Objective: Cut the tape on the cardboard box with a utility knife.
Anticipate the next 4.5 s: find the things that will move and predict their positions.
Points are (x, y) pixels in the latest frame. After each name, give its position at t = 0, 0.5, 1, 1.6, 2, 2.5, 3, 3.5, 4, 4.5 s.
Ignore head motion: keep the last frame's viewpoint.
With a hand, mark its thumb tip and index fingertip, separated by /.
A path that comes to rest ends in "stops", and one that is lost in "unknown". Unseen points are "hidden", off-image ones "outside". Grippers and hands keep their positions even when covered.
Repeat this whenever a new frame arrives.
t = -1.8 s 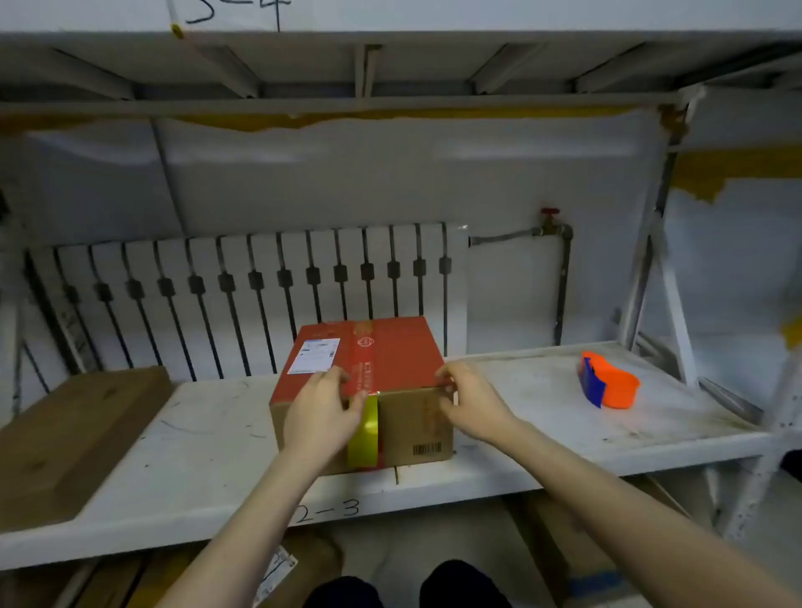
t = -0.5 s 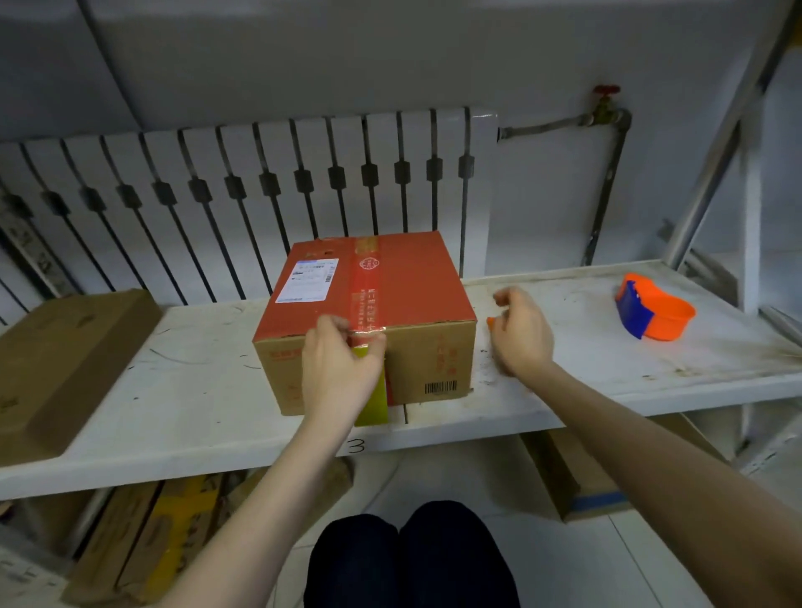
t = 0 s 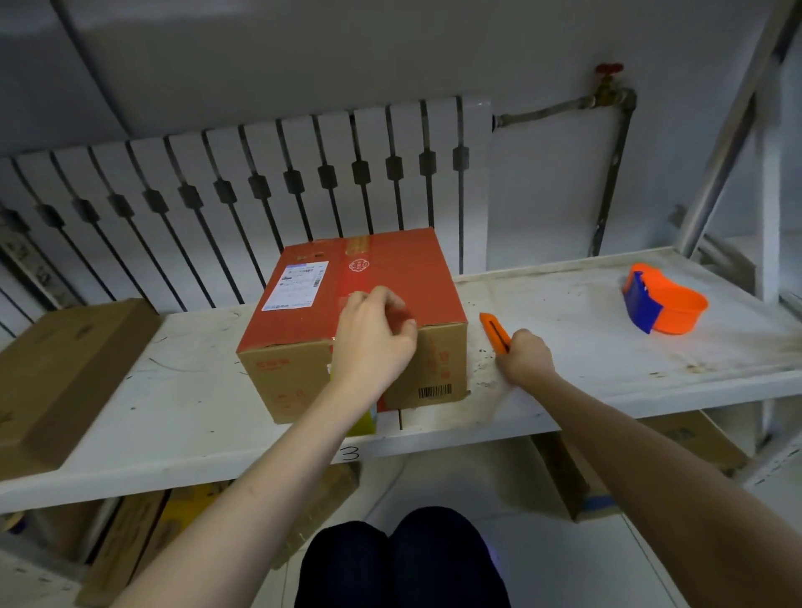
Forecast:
yellow tape roll: (363, 421) (363, 421) (363, 421) (363, 421) (350, 401) (358, 436) (356, 442) (358, 441) (356, 441) (350, 440)
orange utility knife: (496, 335) (410, 306) (374, 326) (379, 354) (360, 317) (358, 329) (381, 339) (387, 369) (379, 367) (400, 293)
left hand: (411, 315)/(404, 305) (391, 267)/(426, 281) (352, 294)/(385, 298) (353, 307)/(385, 313) (356, 371)/(361, 379) (368, 397)/(365, 416) (360, 405)/(360, 390) (363, 388)/(357, 390) (358, 387)/(351, 392) (359, 385)/(350, 385)
right hand: (503, 353)/(511, 353) (406, 344)/(400, 326) (384, 328)/(374, 357) (368, 335)/(353, 355) (373, 322)/(387, 325) (372, 332)/(388, 329) (397, 347)/(409, 338) (401, 365)/(413, 355) (411, 356)/(407, 349) (420, 303)/(431, 293)

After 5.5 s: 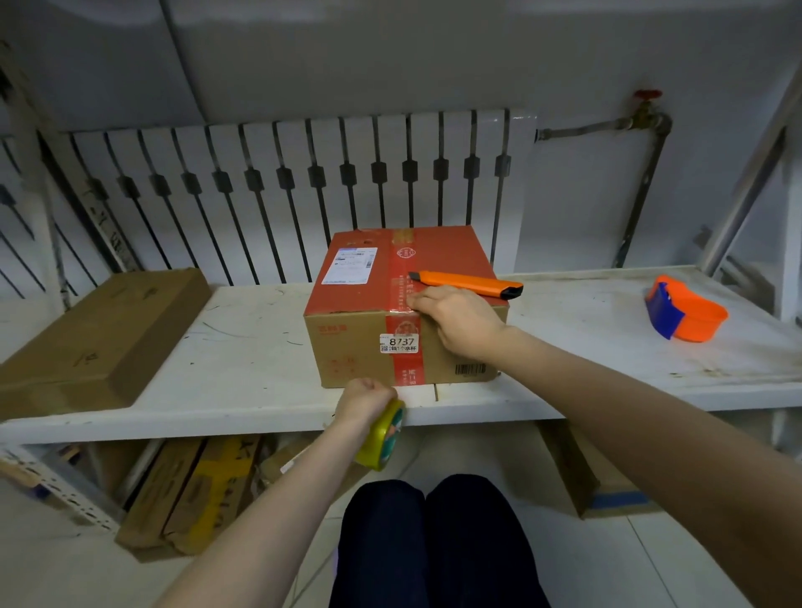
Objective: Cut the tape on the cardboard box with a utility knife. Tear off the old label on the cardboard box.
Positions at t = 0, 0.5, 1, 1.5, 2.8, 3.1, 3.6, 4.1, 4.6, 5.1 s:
yellow tape roll: (381, 435) (289, 289) (316, 263) (320, 281) stops
left hand: (397, 389)/(393, 391) (364, 262)/(358, 246) (358, 294)/(348, 237) (380, 325)/(383, 296) (403, 310)/(388, 303) (400, 315)/(383, 307) (401, 314)/(385, 302) (399, 313)/(384, 305) (398, 330)/(385, 302) (388, 338)/(383, 307)
right hand: (431, 315)/(406, 296) (434, 316)/(407, 294) (444, 331)/(427, 322) (415, 345)/(421, 323) (412, 319)/(428, 330) (412, 318)/(428, 329) (413, 331)/(430, 334) (419, 313)/(421, 302) (414, 334)/(420, 309) (418, 336)/(422, 311)

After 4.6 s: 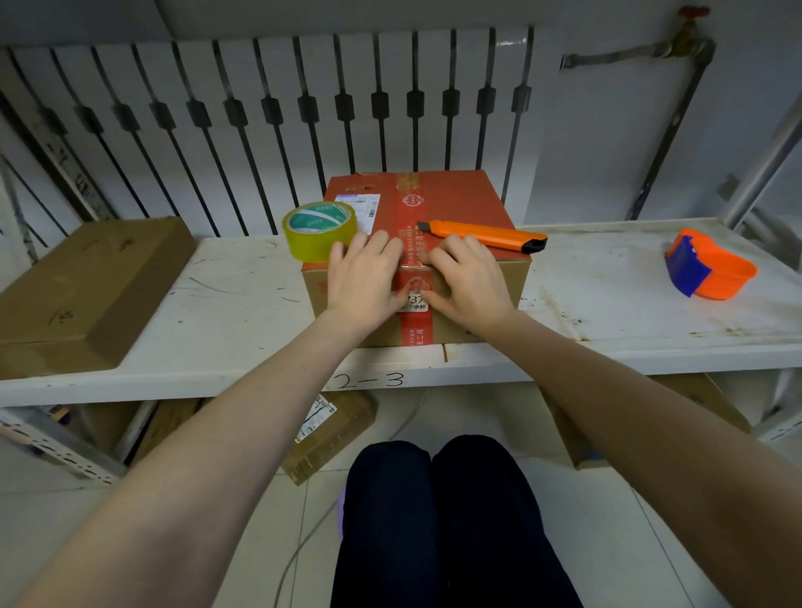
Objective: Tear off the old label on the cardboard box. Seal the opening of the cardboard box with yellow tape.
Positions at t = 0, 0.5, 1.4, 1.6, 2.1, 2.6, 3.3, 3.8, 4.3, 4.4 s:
yellow tape roll: (320, 231) (320, 231) (320, 231) (320, 231) (320, 231) (320, 231) (320, 231) (320, 231) (346, 220) (327, 216)
left hand: (407, 286)/(394, 255) (396, 295)/(391, 261) (408, 288)/(392, 264) (404, 273)/(393, 258) (397, 265)/(395, 251) (404, 263)/(395, 259) (386, 259)/(391, 260) (380, 269)/(397, 248) (352, 231)/(338, 212) (343, 245)/(338, 234)
right hand: (425, 291)/(432, 263) (429, 293)/(434, 265) (428, 282)/(430, 259) (424, 312)/(434, 262) (405, 272)/(428, 259) (426, 274)/(431, 269) (424, 262)/(424, 249) (401, 263)/(424, 259) (442, 271)/(423, 258) (443, 275)/(423, 262)

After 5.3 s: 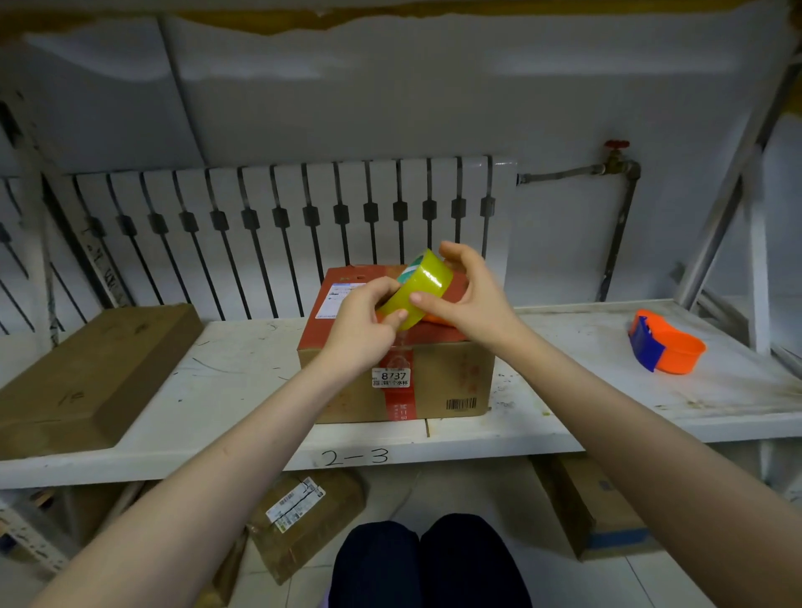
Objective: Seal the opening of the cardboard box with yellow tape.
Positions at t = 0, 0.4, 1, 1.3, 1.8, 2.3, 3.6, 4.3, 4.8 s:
yellow tape roll: (416, 290) (422, 297) (419, 308) (417, 312) (423, 324) (418, 330) (428, 358) (428, 360) (418, 349)
left hand: (406, 311)/(411, 295) (417, 316)/(421, 298) (416, 325)/(424, 311) (416, 334)/(421, 320) (426, 340)/(433, 329) (411, 340)/(424, 321) (420, 355)/(432, 343) (422, 362)/(425, 337) (437, 362)/(430, 345)
right hand: (411, 295)/(439, 244) (414, 301)/(431, 259) (435, 271)/(430, 273) (436, 285)/(432, 265) (436, 310)/(436, 279) (458, 328)/(447, 290) (452, 331)/(433, 301) (452, 330)/(431, 303) (461, 328)/(433, 310)

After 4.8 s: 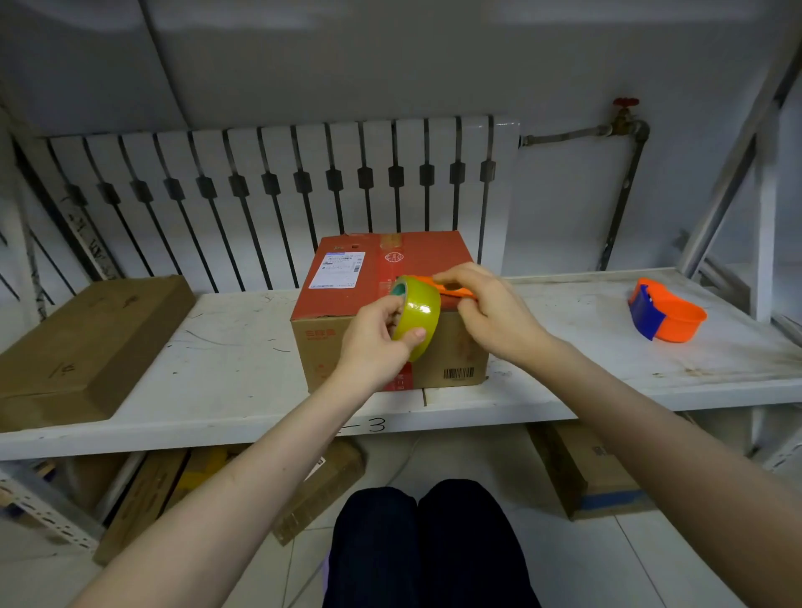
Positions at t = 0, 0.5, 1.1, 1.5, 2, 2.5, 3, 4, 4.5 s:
yellow tape roll: (415, 317) (405, 307) (399, 299) (416, 313) (412, 317) (410, 331) (406, 333) (389, 331) (373, 238)
left hand: (434, 330)/(427, 313) (424, 328)/(420, 311) (425, 324)/(422, 305) (434, 331)/(427, 315) (422, 317)/(426, 307) (419, 311)/(421, 313) (400, 304)/(406, 317) (405, 323)/(394, 329) (393, 258)/(373, 256)
right hand: (459, 295)/(431, 277) (426, 305)/(424, 294) (436, 293)/(436, 297) (432, 294)/(431, 274) (434, 292)/(434, 297) (440, 284)/(434, 289) (455, 292)/(447, 298) (470, 283)/(464, 289) (401, 248)/(404, 243)

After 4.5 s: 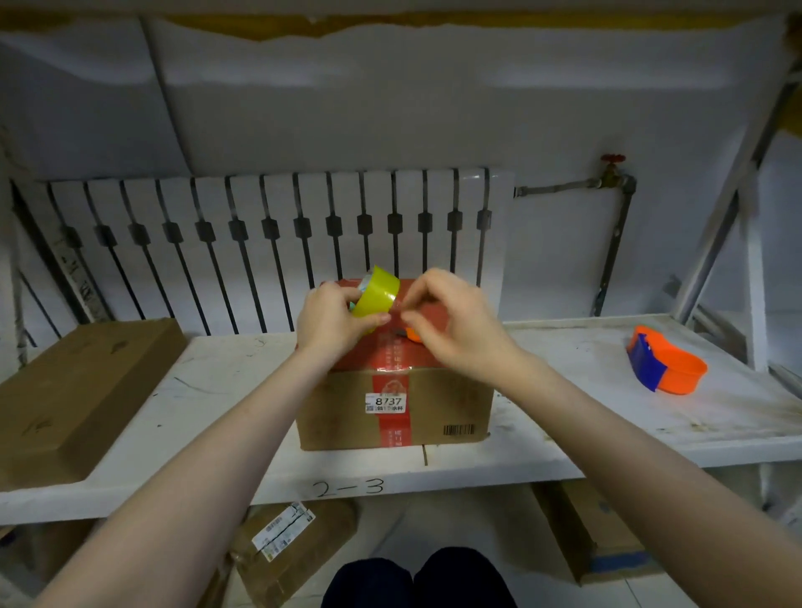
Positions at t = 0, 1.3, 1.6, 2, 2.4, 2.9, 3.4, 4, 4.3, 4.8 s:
yellow tape roll: (375, 292) (380, 320) (380, 320) (380, 320) (380, 320) (380, 320) (380, 320) (380, 320) (388, 320) (383, 325)
left hand: (395, 313)/(374, 310) (389, 368)/(386, 364) (391, 362)/(390, 357) (396, 356)/(392, 357) (394, 353)/(393, 361) (394, 367)/(392, 366) (393, 362)/(395, 358) (386, 369)/(403, 346) (390, 359)/(392, 350) (375, 339)/(373, 320)
right hand: (406, 308)/(409, 303) (403, 348)/(409, 334) (401, 379)/(402, 375) (390, 402)/(406, 405) (399, 370)/(399, 354) (394, 374)/(400, 355) (397, 368)/(398, 364) (398, 363)/(394, 359) (397, 364)/(397, 361) (412, 345)/(415, 348)

